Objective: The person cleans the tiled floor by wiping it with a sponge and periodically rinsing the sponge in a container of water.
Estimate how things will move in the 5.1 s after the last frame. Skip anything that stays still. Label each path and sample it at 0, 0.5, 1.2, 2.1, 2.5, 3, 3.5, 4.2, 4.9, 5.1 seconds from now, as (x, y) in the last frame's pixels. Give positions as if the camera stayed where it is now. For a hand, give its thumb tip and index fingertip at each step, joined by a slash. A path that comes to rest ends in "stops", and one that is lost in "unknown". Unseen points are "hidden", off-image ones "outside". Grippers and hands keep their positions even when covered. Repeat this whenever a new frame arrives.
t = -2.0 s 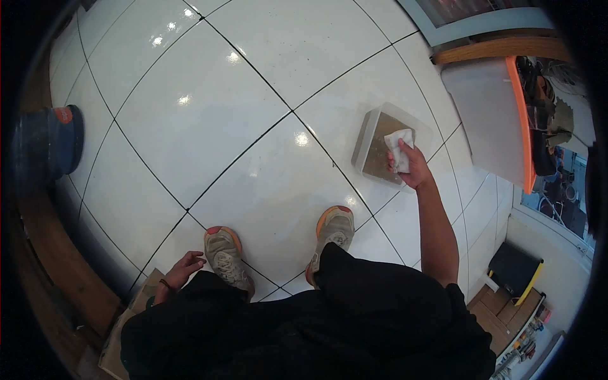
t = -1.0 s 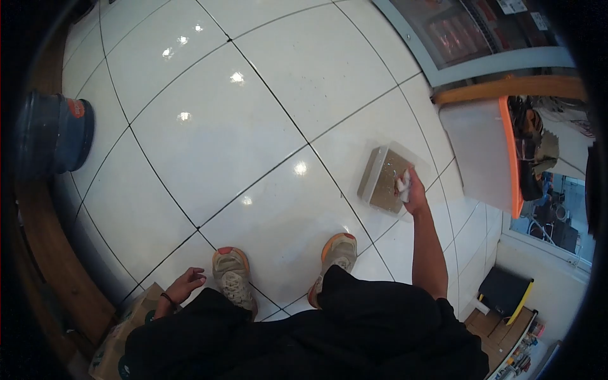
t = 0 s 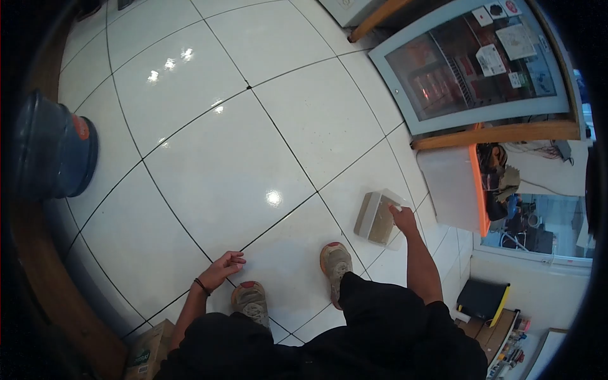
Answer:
white sponge: (397, 211) (418, 172) (404, 139) (374, 98) (255, 185) (393, 129) (236, 174) (395, 158) (241, 323) (211, 293)
left hand: (240, 267)/(242, 255) (227, 277)/(224, 268) (192, 318)/(172, 307) (192, 354)/(179, 347) (208, 337)/(194, 329) (215, 352)/(200, 342) outside/(260, 376) outside/(234, 373) (235, 351)/(226, 342) (222, 345)/(210, 346)
right hand: (389, 205)/(395, 213) (426, 159)/(414, 165) (399, 134)/(408, 131) (369, 98)/(373, 90) (268, 191)/(252, 186) (390, 130)/(394, 122) (241, 188)/(228, 174) (392, 154)/(394, 153) (260, 329)/(240, 326) (222, 299)/(206, 295)

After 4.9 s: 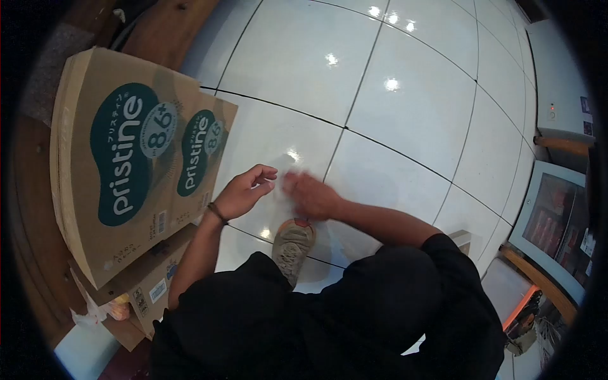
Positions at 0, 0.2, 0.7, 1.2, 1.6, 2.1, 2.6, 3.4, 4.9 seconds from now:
white sponge: (292, 185) (309, 135) (301, 99) (411, 117) (350, 61) (238, 146) (475, 206) (451, 257) (466, 267)
left hand: (270, 186)/(273, 171) (246, 178)/(236, 166) (251, 204)/(235, 186) (250, 201)/(238, 185) (251, 203)/(240, 186) (252, 204)/(240, 191) (249, 198)/(238, 183) (265, 232)/(258, 202) (262, 231)/(253, 200)
right hand: (296, 209)/(286, 186) (310, 150)/(302, 132) (297, 120)/(298, 98) (405, 126)/(414, 111) (348, 77)/(349, 55) (241, 162)/(242, 138) (484, 213)/(476, 194) (437, 256)/(458, 246) (472, 258)/(466, 264)

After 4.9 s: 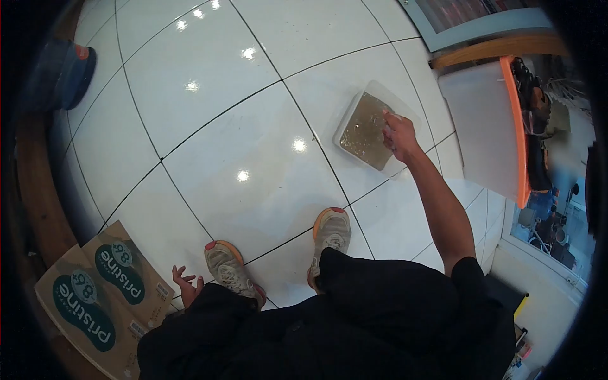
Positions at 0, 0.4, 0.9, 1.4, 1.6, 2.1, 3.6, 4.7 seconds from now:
white sponge: (390, 125) (383, 126) (382, 122) (393, 137) (397, 149) (391, 153) (428, 196) (438, 201)
clear plastic water container: (375, 128) (375, 128) (375, 128) (375, 128) (380, 131) (388, 159) (390, 189) (390, 189)
left hand: (200, 278)/(173, 265) (130, 231)/(119, 203) (151, 222)/(142, 202) (352, 121)/(335, 92) (352, 131)/(349, 112) (359, 170)/(365, 142) (403, 200)/(402, 195) (372, 170)/(371, 172)
right hand: (385, 110)/(387, 123) (371, 114)/(378, 132) (371, 123)/(377, 112) (395, 115)/(381, 132) (393, 131)/(387, 151) (384, 144)/(385, 161) (451, 175)/(423, 157) (464, 181)/(440, 160)

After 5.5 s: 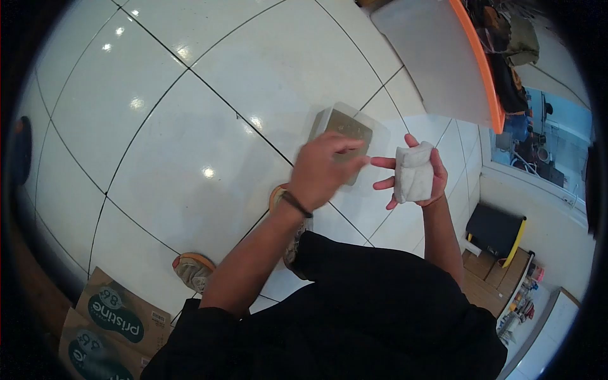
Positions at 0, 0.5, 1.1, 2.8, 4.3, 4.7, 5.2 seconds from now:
white sponge: (414, 173) (426, 183) (448, 189) hidden (404, 116) (386, 75) (351, 39)
left hand: (364, 159)/(358, 146) (342, 134)/(339, 135) (331, 127)/(329, 123) unknown
right hand: (436, 146)/(402, 131) (449, 159)/(419, 143) (467, 177)/(450, 161) (404, 41)/(364, 29) (470, 79)/(362, 35) (401, 56)/(373, 56) (336, 33)/(358, 30)

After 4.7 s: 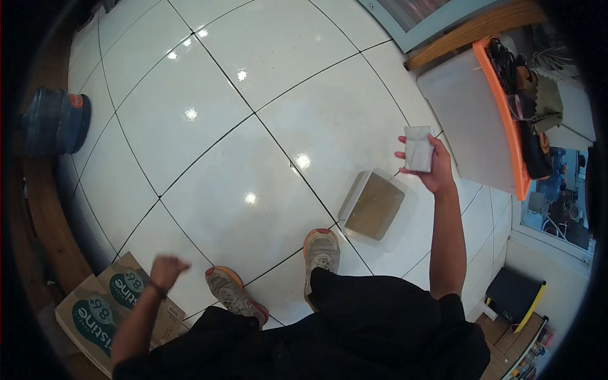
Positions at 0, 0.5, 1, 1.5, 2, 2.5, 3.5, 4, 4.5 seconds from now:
white sponge: (418, 149) (397, 104) (246, 172) (424, 133) (208, 127) (337, 66) (194, 170) (227, 98) (180, 296)
left hand: (185, 270)/(184, 267) (207, 325)/(212, 327) (206, 321)/(211, 324) (187, 313)/(194, 315) (202, 326)/(208, 326) (200, 324)/(206, 325) (208, 312)/(217, 311) (203, 324)/(207, 317) (213, 337)/(215, 328)
right hand: (432, 133)/(410, 130) (384, 97)/(404, 96) (257, 181)/(238, 168) (414, 128)/(432, 135) (210, 136)/(202, 124) (338, 74)/(341, 63) (201, 181)/(193, 164) (218, 111)/(231, 93) (185, 301)/(180, 301)

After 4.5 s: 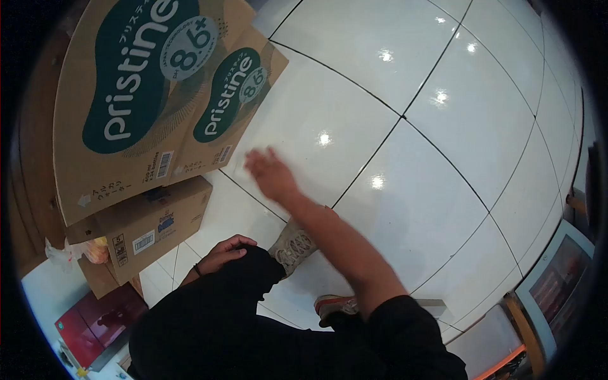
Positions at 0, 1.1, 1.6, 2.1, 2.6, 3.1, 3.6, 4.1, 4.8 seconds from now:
white sponge: (258, 161) (347, 52) (280, 177) (395, 130) (378, 160) (487, 225) (389, 131) (482, 295) (472, 220)
left hand: (246, 252)/(255, 244) (234, 253)/(242, 246) (240, 242)/(248, 236) (254, 220)/(260, 217) (268, 179)/(272, 170) (305, 175)/(307, 168) (294, 157)/(292, 143) (295, 165)/(295, 150) (297, 174)/(297, 160)
right hand: (257, 173)/(248, 161) (344, 70)/(349, 48) (274, 189)/(270, 178) (381, 146)/(394, 127) (370, 176)/(384, 157) (475, 221)/(486, 226) (391, 150)/(396, 128) (480, 290)/(481, 299) (461, 228)/(473, 216)

